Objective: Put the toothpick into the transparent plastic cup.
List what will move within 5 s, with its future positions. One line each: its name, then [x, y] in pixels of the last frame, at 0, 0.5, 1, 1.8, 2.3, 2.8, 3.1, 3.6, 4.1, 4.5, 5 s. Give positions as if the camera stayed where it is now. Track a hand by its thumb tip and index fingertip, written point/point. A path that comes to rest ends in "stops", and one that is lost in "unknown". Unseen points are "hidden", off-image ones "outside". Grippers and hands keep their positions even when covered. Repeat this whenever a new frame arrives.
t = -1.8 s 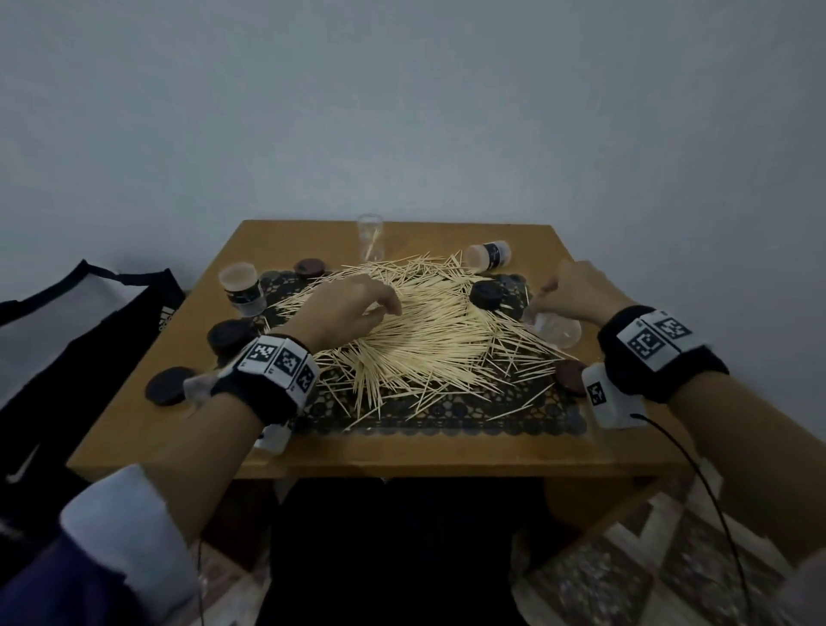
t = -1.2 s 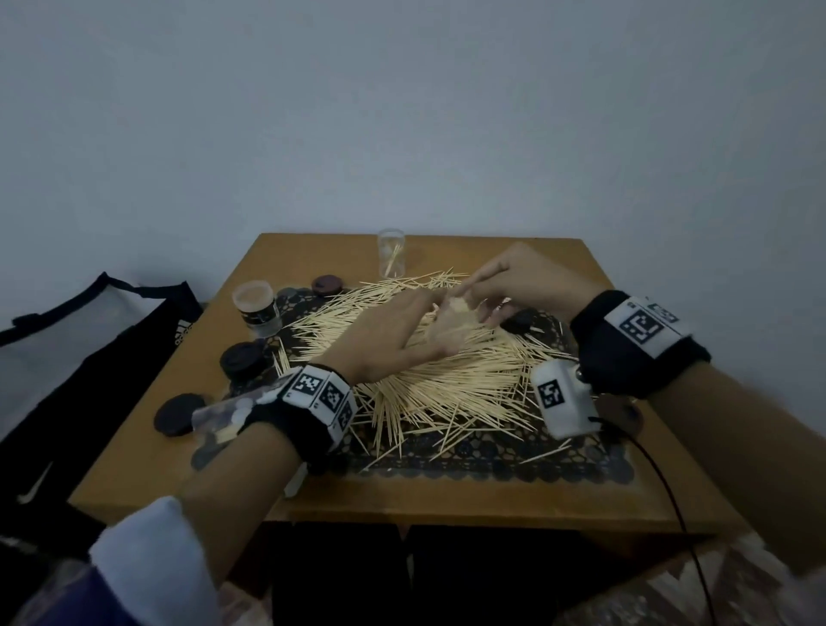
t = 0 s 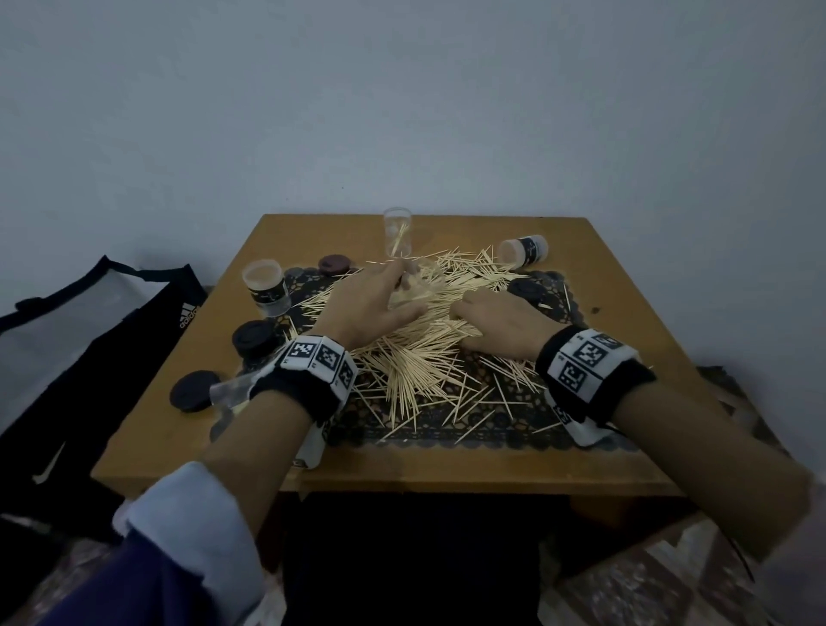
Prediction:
transparent plastic cup: [409, 284] [403, 282] [402, 280] [408, 281] [413, 285] [421, 293] [424, 295] stops
small bunch of toothpicks: [457, 323] [456, 306] [469, 277] [465, 270] [460, 277] [449, 288] [447, 292] [444, 293] [439, 291] stops
left hand: [427, 304]/[415, 272] [422, 297]/[405, 268] [415, 292]/[395, 270] [411, 298]/[402, 266] [420, 303]/[410, 268] [429, 315]/[420, 277] [432, 316]/[423, 276] [437, 312]/[426, 280] stops
right hand: [457, 340]/[451, 315] [460, 319]/[461, 306] [469, 288]/[473, 279] [464, 284]/[478, 286] [468, 288]/[475, 287] [456, 296]/[455, 285] [463, 295]/[455, 285] [462, 295]/[451, 278] [464, 299]/[440, 246] [459, 297]/[439, 248] [469, 299]/[448, 283]

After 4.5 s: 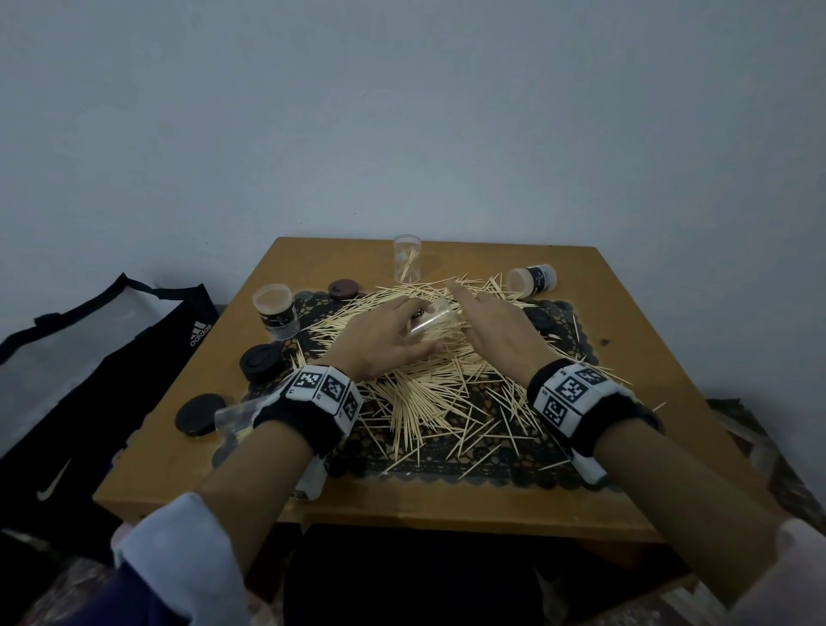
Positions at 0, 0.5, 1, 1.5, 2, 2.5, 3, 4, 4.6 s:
transparent plastic cup: [434, 320] [434, 320] [435, 320] [428, 315] [409, 292] [420, 307] [420, 311] [416, 307] [424, 312]
small bunch of toothpicks: [444, 320] [443, 321] [442, 321] [430, 317] [409, 300] hidden hidden hidden hidden
small bunch of toothpicks: hidden hidden hidden hidden hidden [461, 339] [465, 335] [449, 293] [439, 305]
left hand: [443, 338]/[433, 307] [442, 339]/[432, 309] [444, 339]/[434, 307] [440, 334]/[425, 304] [429, 311]/[398, 288] [421, 326]/[419, 289] [418, 327]/[415, 290] [422, 325]/[414, 290] [432, 334]/[425, 293]
right hand: [466, 326]/[447, 277] [476, 328]/[455, 312] [474, 318]/[457, 302] [478, 318]/[444, 302] [449, 348]/[457, 311] [460, 356]/[457, 322] [465, 349]/[464, 334] [466, 298]/[466, 301] [459, 319]/[445, 296]

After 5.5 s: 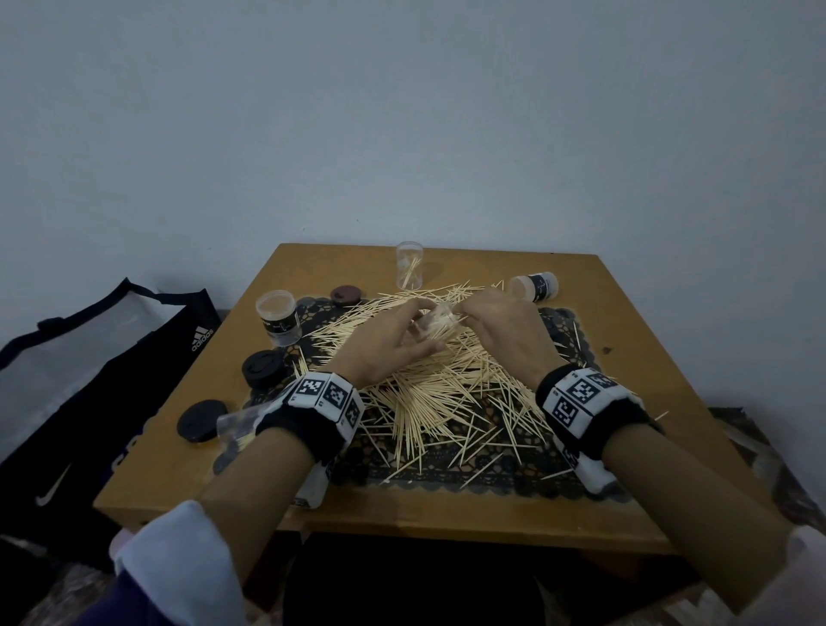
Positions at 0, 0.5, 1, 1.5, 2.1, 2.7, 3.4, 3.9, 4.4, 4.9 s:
transparent plastic cup: [436, 323] [441, 323] [441, 318] [406, 290] [409, 298] [404, 293] [412, 305] stops
fanned bunch of toothpicks: hidden hidden hidden hidden [462, 346] [458, 333] [464, 258] [438, 257] [421, 292] [415, 305]
left hand: [446, 340]/[437, 306] [446, 342]/[437, 311] [446, 337]/[435, 311] [417, 305]/[390, 294] [424, 313]/[396, 296] [416, 307]/[390, 285] [429, 320]/[405, 290] stops
right hand: [470, 323]/[458, 316] [477, 321]/[457, 307] [473, 305]/[459, 293] [453, 371]/[455, 326] [458, 355]/[461, 346] [460, 332]/[465, 339] [462, 274]/[456, 272] [429, 271]/[423, 267] [433, 288]/[423, 279] [430, 298]/[427, 292]

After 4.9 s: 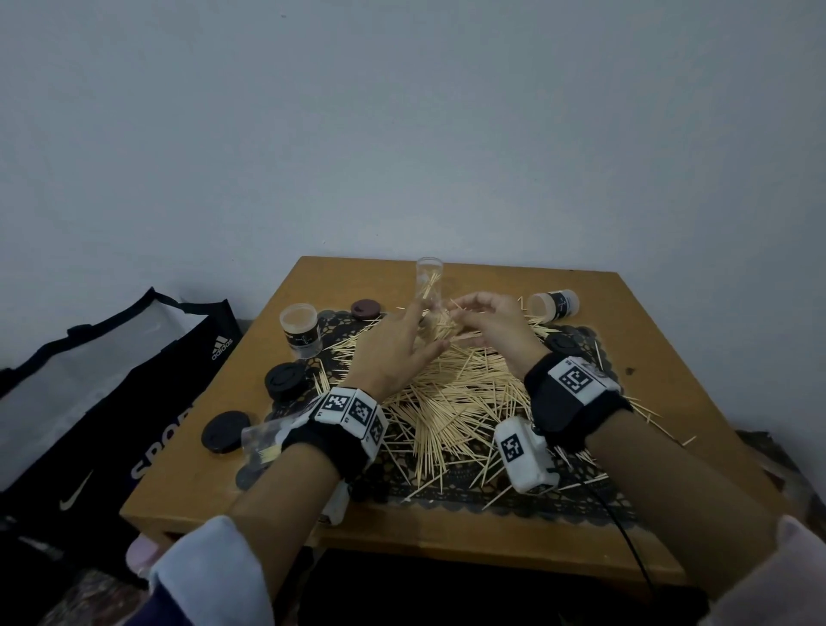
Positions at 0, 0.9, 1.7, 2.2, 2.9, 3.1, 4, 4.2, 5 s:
transparent plastic cup: [436, 320] [440, 328] [448, 323] [451, 324] [446, 325] [449, 328] [446, 332] stops
left hand: [451, 337]/[433, 305] [459, 344]/[443, 309] [459, 337]/[443, 299] [450, 340]/[435, 288] [446, 348]/[439, 307] [447, 352]/[441, 310] [451, 355]/[443, 313] stops
right hand: [452, 314]/[449, 308] [463, 325]/[453, 315] [454, 313]/[449, 293] [475, 339]/[471, 307] [470, 331]/[464, 309] [480, 334]/[476, 320] [503, 391]/[489, 355] [506, 401]/[498, 353] [493, 393]/[488, 354]

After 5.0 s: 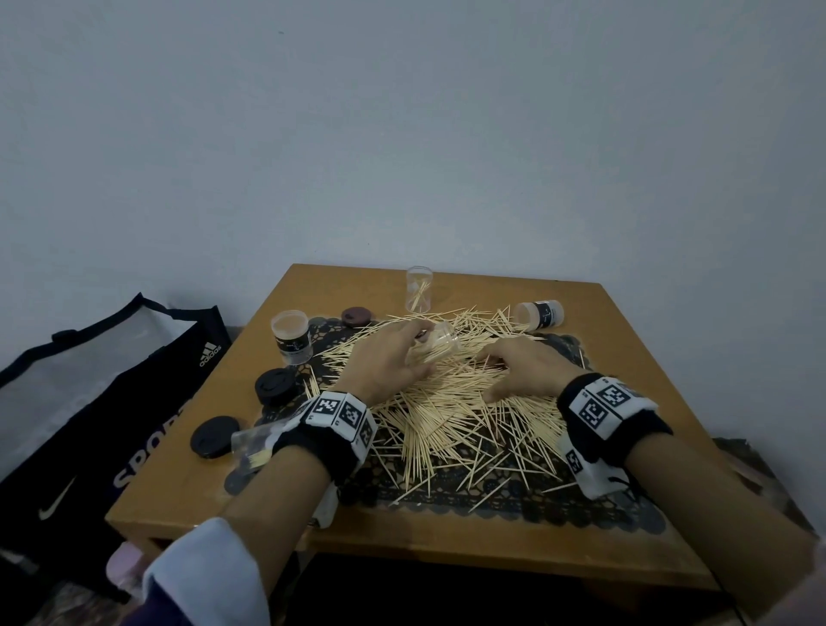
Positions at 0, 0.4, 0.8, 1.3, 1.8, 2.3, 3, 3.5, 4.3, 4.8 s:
transparent plastic cup: [435, 341] [436, 343] [435, 344] [435, 344] [426, 335] [418, 330] [426, 332] [440, 343] stops
bunch of toothpicks: hidden hidden hidden [473, 369] [473, 354] [475, 342] [471, 321] [461, 340] [455, 339] [450, 335]
left hand: [437, 366]/[431, 325] [437, 370]/[431, 327] [436, 371]/[431, 327] [438, 372]/[430, 329] [430, 357]/[420, 321] [423, 348]/[409, 310] [426, 353]/[419, 314] [438, 367]/[436, 324] stops
right hand: [480, 399]/[476, 361] [471, 391]/[465, 338] [467, 395]/[464, 357] [474, 385]/[476, 368] [477, 363]/[485, 354] [483, 353]/[490, 357] [481, 337]/[489, 340] [489, 343]/[487, 348] [478, 338]/[453, 318] [468, 329]/[449, 317]

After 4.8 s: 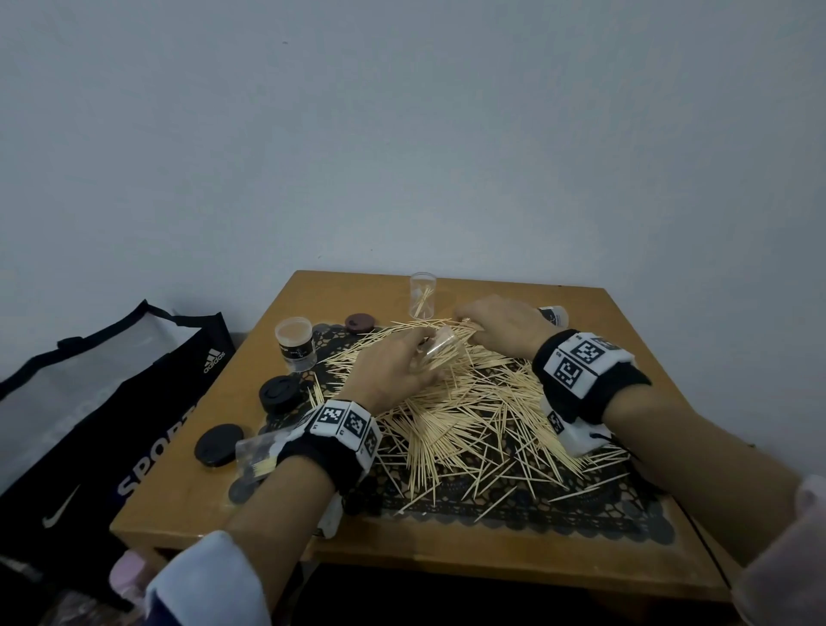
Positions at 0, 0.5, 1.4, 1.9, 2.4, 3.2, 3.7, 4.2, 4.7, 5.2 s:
left hand: [447, 369]/[434, 332] [448, 370]/[435, 333] [448, 367]/[435, 329] [450, 366]/[436, 329] [453, 371]/[441, 329] [455, 370]/[444, 330] [454, 366]/[434, 315] stops
right hand: [472, 336]/[453, 323] [464, 341]/[451, 334] [473, 339]/[462, 327] [458, 333]/[457, 309] [478, 343]/[469, 334] [460, 335]/[457, 327] [454, 344]/[444, 312] [469, 368]/[449, 329] [454, 352]/[448, 318] [461, 370]/[449, 326]

